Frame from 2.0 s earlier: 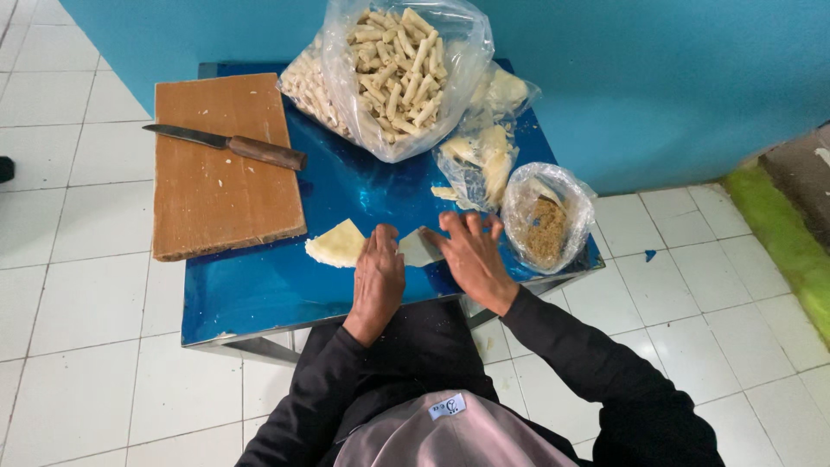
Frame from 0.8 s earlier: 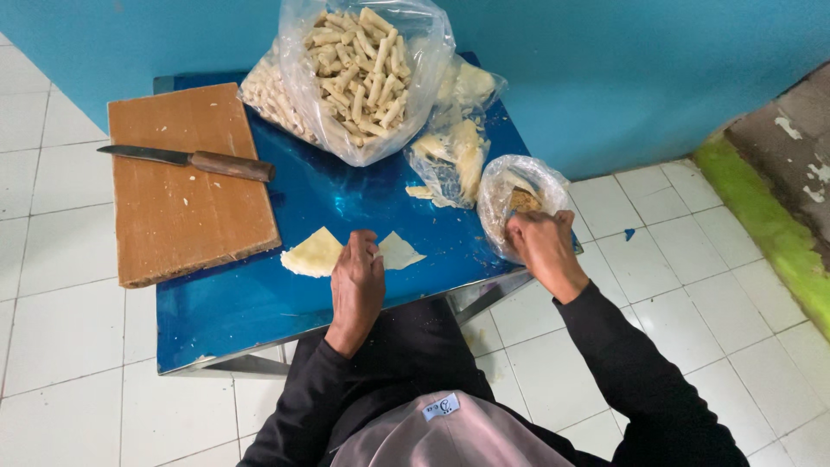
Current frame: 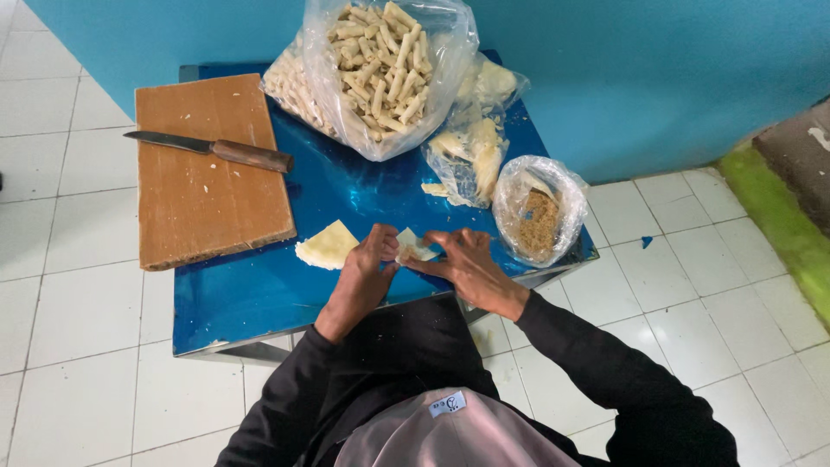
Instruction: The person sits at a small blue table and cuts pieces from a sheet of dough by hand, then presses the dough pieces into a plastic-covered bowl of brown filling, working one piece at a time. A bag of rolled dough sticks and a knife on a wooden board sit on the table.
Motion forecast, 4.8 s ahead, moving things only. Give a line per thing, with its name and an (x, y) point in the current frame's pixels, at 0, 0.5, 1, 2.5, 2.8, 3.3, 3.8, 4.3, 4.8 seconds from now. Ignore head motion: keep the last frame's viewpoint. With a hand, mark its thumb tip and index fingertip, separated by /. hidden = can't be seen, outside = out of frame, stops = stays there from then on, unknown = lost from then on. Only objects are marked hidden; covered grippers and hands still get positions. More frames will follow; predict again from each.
left hand: (397, 267)/(395, 234) (394, 253)/(396, 237) (397, 260)/(405, 247) (404, 243)/(401, 242) (405, 251)/(404, 240) (400, 253)/(399, 239) (399, 252)/(400, 233) (400, 243)/(404, 228) (358, 238)/(353, 219)
right hand: (453, 264)/(404, 265) (461, 278)/(432, 263) (419, 268)/(417, 252) (409, 256)/(413, 248) (411, 246)/(411, 244) (408, 247)/(410, 242) (410, 243)/(412, 237) (417, 240)/(415, 231) (414, 236)/(413, 230)

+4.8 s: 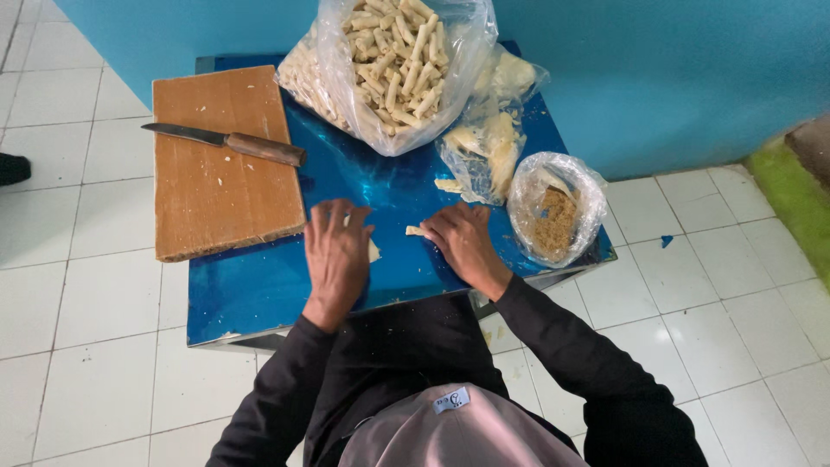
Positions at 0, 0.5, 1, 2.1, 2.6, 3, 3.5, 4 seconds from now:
left hand: (370, 232)/(366, 212) (341, 247)/(322, 221) (331, 242)/(329, 221) (333, 236)/(326, 216) (414, 271)/(419, 249) (416, 273)/(418, 251) (405, 276)/(410, 258) (409, 268)/(405, 253)
right hand: (426, 231)/(426, 224) (431, 242)/(425, 237) (448, 133)/(428, 117) (417, 257)/(413, 245) (495, 183)/(504, 192) (507, 186)/(492, 195) (457, 239)/(429, 225) (499, 219)/(464, 211)

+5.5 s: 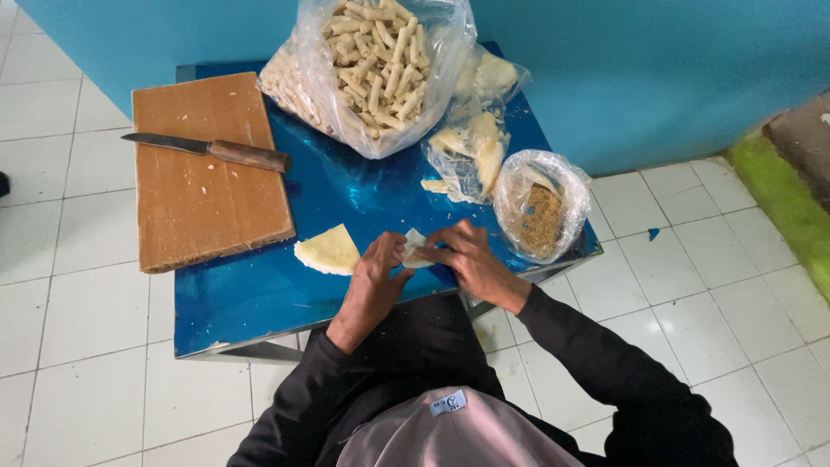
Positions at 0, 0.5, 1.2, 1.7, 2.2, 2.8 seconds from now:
left hand: (411, 272)/(403, 243) (402, 260)/(409, 242) (410, 272)/(410, 249) (405, 246)/(407, 243) (412, 257)/(411, 251) (406, 245)/(409, 238)
right hand: (447, 258)/(415, 251) (467, 274)/(444, 265) (434, 264)/(424, 252) (423, 244)/(423, 241) (417, 260)/(421, 251) (419, 252)/(422, 243)

